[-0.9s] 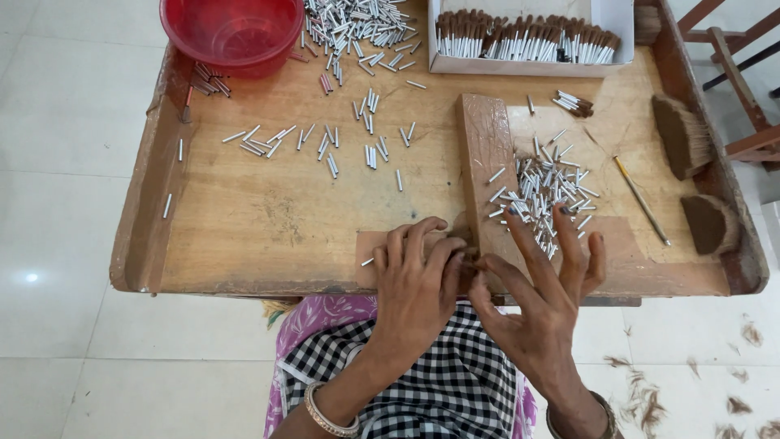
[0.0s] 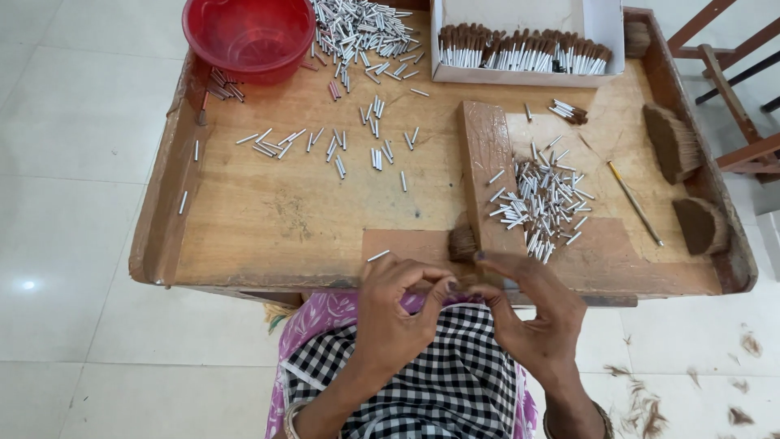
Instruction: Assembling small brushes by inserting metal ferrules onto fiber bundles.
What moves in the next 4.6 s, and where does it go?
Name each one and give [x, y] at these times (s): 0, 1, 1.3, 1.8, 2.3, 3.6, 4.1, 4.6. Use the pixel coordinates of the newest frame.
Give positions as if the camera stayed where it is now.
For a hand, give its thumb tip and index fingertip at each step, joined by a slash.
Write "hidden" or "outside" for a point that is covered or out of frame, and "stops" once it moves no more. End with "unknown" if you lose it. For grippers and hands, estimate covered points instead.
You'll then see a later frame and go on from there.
small silver metal ferrule: [378, 255] [378, 255] [378, 255] [378, 255] [378, 255] [447, 303] [438, 296] [433, 286]
small tuft of brown fibers: [462, 293] [432, 269] [425, 263] [430, 268] [449, 297] [456, 301] [452, 299] hidden
left hand: [450, 284]/[446, 279] [433, 256]/[430, 217] [428, 318]/[409, 268] [424, 314]/[402, 262] [439, 295]/[435, 293] [437, 300]/[432, 300] [422, 287]/[420, 286] [421, 289]/[421, 289]
right hand: [496, 279]/[490, 264] [482, 282]/[484, 272] [443, 282]/[438, 266] [461, 273]/[446, 265] [464, 297]/[457, 280] [464, 299]/[466, 292] [462, 297]/[453, 280] [457, 299]/[447, 283]

